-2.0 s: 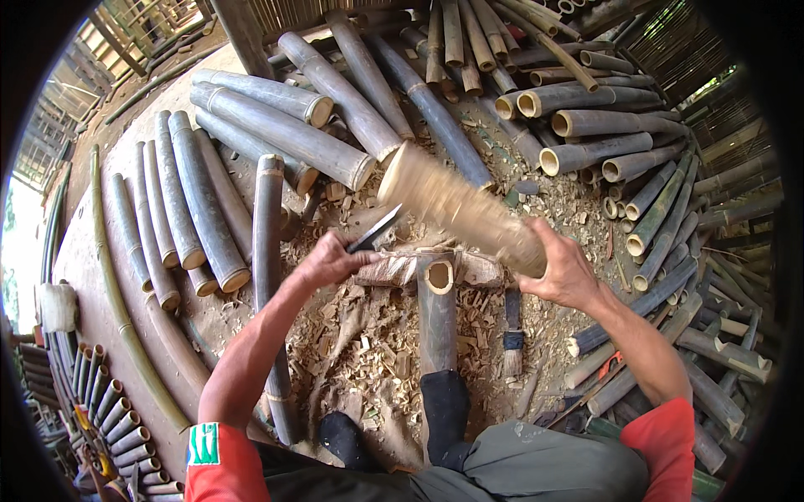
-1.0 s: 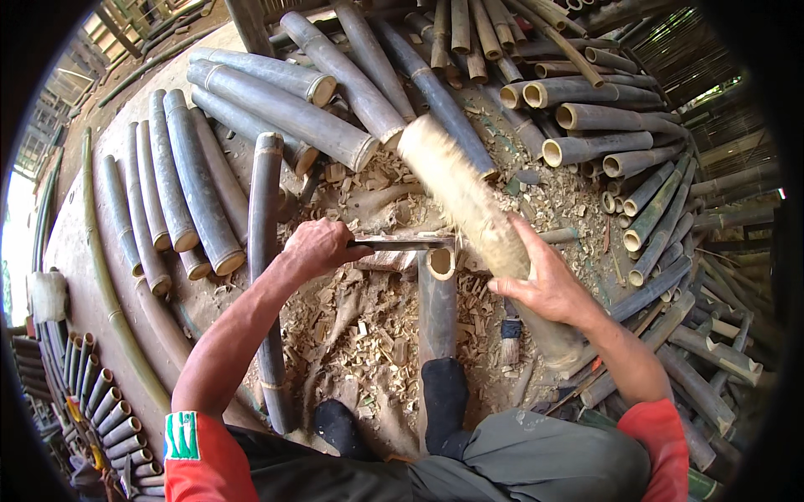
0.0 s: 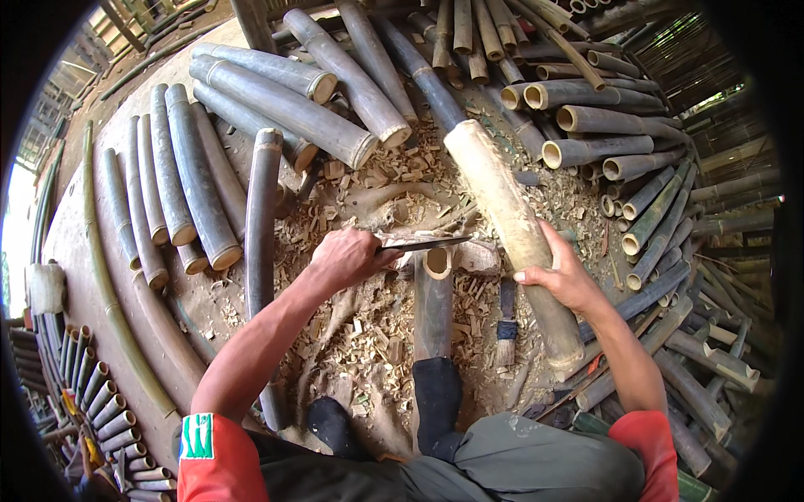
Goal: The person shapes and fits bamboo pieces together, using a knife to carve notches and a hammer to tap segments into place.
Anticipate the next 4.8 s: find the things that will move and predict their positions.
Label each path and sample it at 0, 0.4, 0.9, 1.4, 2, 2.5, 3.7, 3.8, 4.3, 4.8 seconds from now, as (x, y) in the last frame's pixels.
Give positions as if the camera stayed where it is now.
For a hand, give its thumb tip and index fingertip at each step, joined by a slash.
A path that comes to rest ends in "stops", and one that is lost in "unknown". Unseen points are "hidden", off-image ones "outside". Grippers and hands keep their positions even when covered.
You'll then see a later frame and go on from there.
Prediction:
pale worn bamboo mallet: (523, 245) (531, 267) (553, 272) (531, 257) (459, 296) (468, 271) (505, 293) (500, 276) (493, 194) (488, 274)
long straight dark knife: (404, 247) (409, 248) (414, 249) (390, 285) (375, 279) (375, 274) (411, 277) (404, 274) (410, 231) (377, 251)
left hand: (398, 258)/(364, 263) (399, 254)/(360, 255) (396, 258)/(358, 253) (369, 302)/(357, 285) (340, 284)/(338, 281) (338, 277)/(339, 272) (364, 279)/(362, 274) (362, 278)/(359, 272) (400, 251)/(372, 258) (361, 257)/(334, 257)
right hand: (518, 279)/(534, 221) (530, 303)/(545, 243) (513, 319)/(541, 271) (523, 304)/(532, 259) (490, 293)/(467, 268) (489, 282)/(470, 256) (510, 285)/(493, 255) (508, 288)/(493, 257) (526, 254)/(537, 198) (492, 315)/(496, 273)

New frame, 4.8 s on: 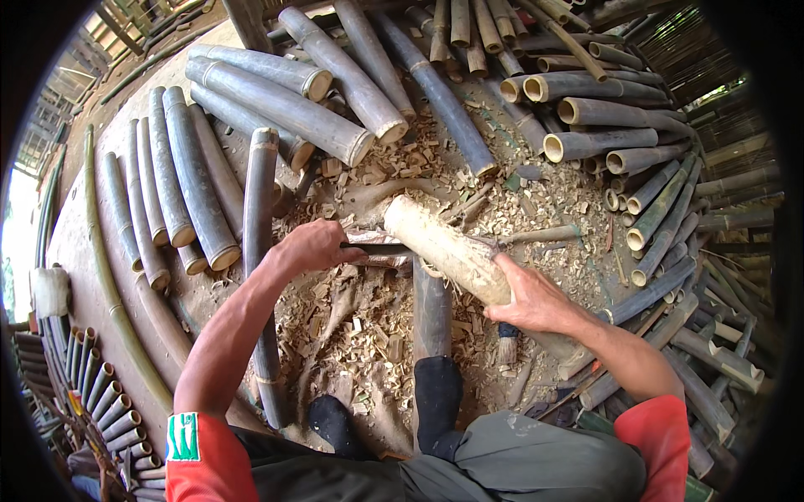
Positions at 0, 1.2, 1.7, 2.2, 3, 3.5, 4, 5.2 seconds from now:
pale worn bamboo mallet: (484, 274) (479, 272) (470, 308) (503, 270) (565, 265) stops
long straight dark knife: (374, 248) (372, 271) (380, 255) (398, 268) (316, 248) (301, 259) stops
curved carving knife with wrapped handle: (507, 331) (507, 331) (507, 331) (507, 331) (507, 331) (507, 331) (500, 319) (456, 270)
left hand: (362, 254)/(334, 254) (338, 273)/(335, 275) (354, 274)/(348, 271) (364, 269)/(361, 266) (323, 281)/(301, 267) (400, 343)/(393, 338) (434, 285)/(415, 216) (484, 331)/(515, 294)
right hand: (493, 313)/(498, 271) (498, 286)/(473, 248) (495, 314)/(468, 279) (530, 286)/(508, 245) (561, 267)/(581, 249) (466, 368)/(472, 365) (499, 358)/(504, 351) (475, 304)/(474, 293)

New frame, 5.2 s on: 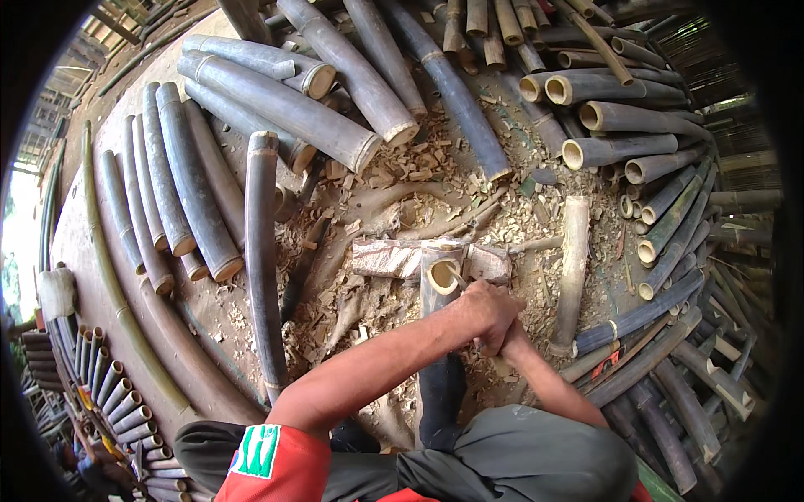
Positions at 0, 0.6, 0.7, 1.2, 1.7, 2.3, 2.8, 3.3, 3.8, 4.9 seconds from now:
curved carving knife with wrapped handle: (462, 284) (520, 195) (527, 199) (511, 356) (472, 280) (408, 352) (403, 324) (409, 305) (463, 344) (422, 280)
left hand: (487, 347)/(521, 307) (489, 254)/(463, 197) (499, 259)/(469, 204) (483, 341)/(527, 293) (519, 306)/(513, 235) (387, 386)/(377, 350) (378, 368)/(369, 343) (360, 325)/(361, 307) (478, 382)/(453, 363) (379, 302)/(374, 297)
right hand: (480, 315)/(480, 301) (468, 248)/(469, 239) (475, 246)/(475, 239) (472, 332)/(466, 313) (496, 308)/(487, 292) (436, 315)/(417, 328) (425, 307)/(412, 323) (427, 300)/(402, 308) (453, 313)/(452, 325) (436, 279)/(423, 277)

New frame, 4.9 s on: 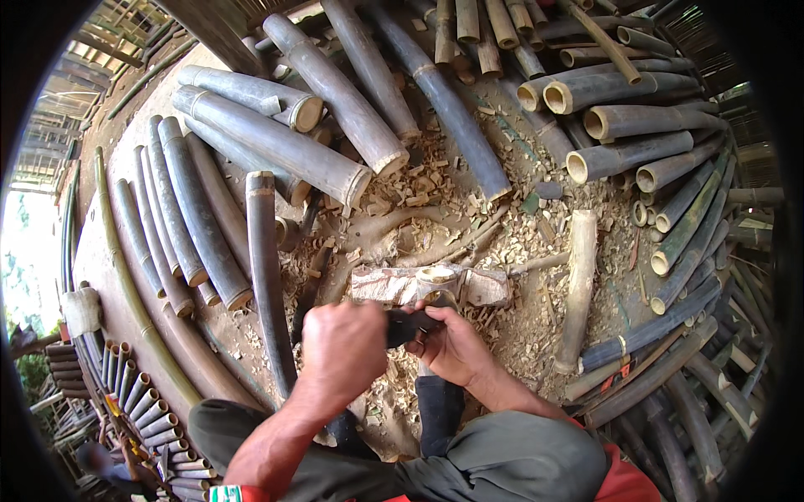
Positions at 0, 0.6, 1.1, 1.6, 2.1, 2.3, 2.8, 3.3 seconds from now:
curved carving knife with wrapped handle: (402, 326) (419, 320) (388, 329) (384, 339) (437, 377) (388, 347) (430, 367) (478, 285)
left hand: (371, 337)/(366, 332) (387, 330)/(383, 325) (371, 348)/(359, 335) (360, 358)/(352, 345) (448, 401)/(431, 384) (385, 374)/(369, 358) (409, 412)/(401, 386) (504, 305)/(549, 263)
right hand: (430, 310)/(417, 308) (432, 308)/(424, 304) (424, 308)/(410, 307) (414, 327)/(401, 331) (436, 342)/(439, 352) (409, 321)/(403, 328) (431, 348)/(417, 348) (497, 300)/(501, 283)

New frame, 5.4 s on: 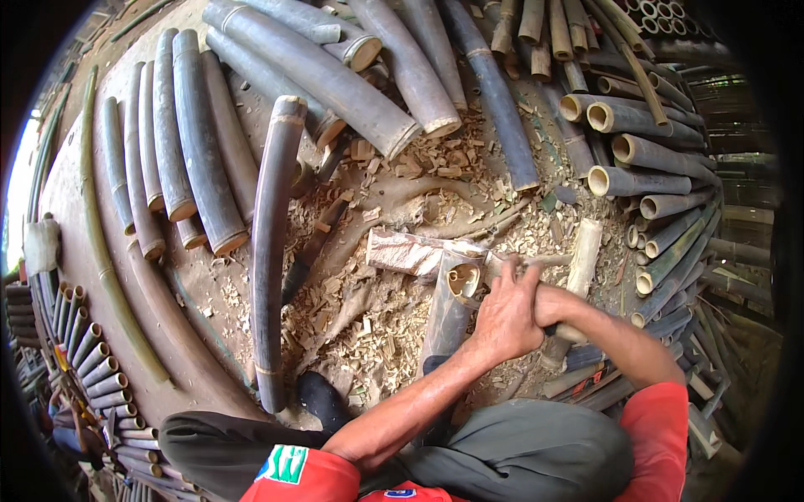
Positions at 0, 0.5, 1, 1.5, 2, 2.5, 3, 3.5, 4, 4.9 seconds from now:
curved carving knife with wrapped handle: (550, 326) (534, 335) (445, 382) (423, 288) (440, 353) (404, 329) (445, 313) (500, 269) (478, 263) (494, 331)
long dark bamboo pole with a pale stripe: (268, 251) (268, 251) (268, 251) (268, 251) (268, 251) (268, 251) (268, 251) (268, 251) (268, 251) (545, 173)
left hand: (537, 317)/(537, 255) (515, 335)/(532, 288) (471, 351)/(492, 289) (383, 291)/(378, 280) (446, 381)/(425, 366) (402, 358)/(383, 336) (432, 344)/(404, 322) (523, 311)/(569, 273) (473, 279)/(461, 211) (602, 250)/(577, 129)
right hand: (506, 320)/(498, 305) (492, 316)/(490, 301) (469, 296)/(449, 298) (446, 288)/(417, 289) (451, 311)/(443, 333) (431, 292)/(418, 306) (451, 302)/(429, 303) (508, 294)/(505, 276) (493, 257)/(501, 250) (445, 351)/(454, 301)

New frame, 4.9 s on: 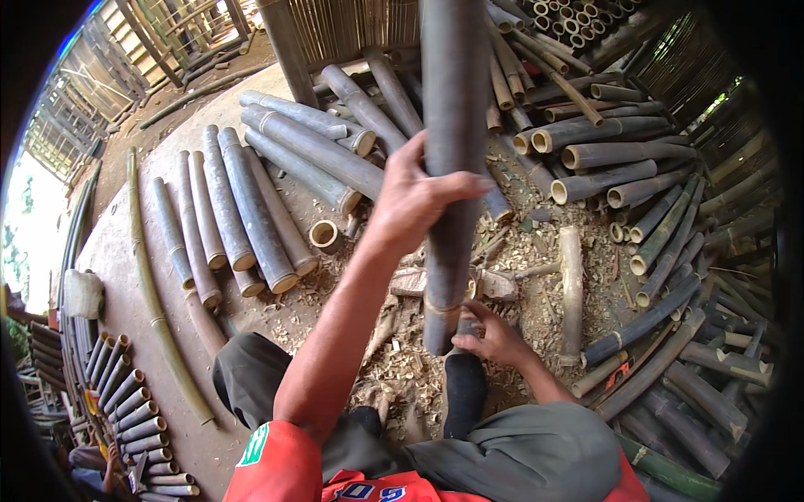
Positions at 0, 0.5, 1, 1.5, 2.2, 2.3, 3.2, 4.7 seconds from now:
curved carving knife with wrapped handle: (494, 317) (507, 347) (507, 347) (530, 360) (488, 283) (490, 283) (483, 308) (451, 343)
long dark bamboo pole with a pale stripe: (454, 169) (573, 293) (570, 295) (371, 253) (338, 274) stops
left hand: (485, 186)/(467, 145) (623, 320)/(617, 247) (606, 312)/(606, 258) (379, 261)/(365, 245) (525, 309)/(548, 271) (526, 304)/(547, 264) (529, 316)/(530, 252) (437, 372)/(420, 355)
right hand: (458, 339)/(459, 304) (481, 310)/(487, 274) (486, 321)/(489, 286) (524, 366)/(532, 356) (509, 302)/(514, 287) (512, 297)/(516, 282) (525, 322)/(515, 304) (465, 317)/(450, 327)

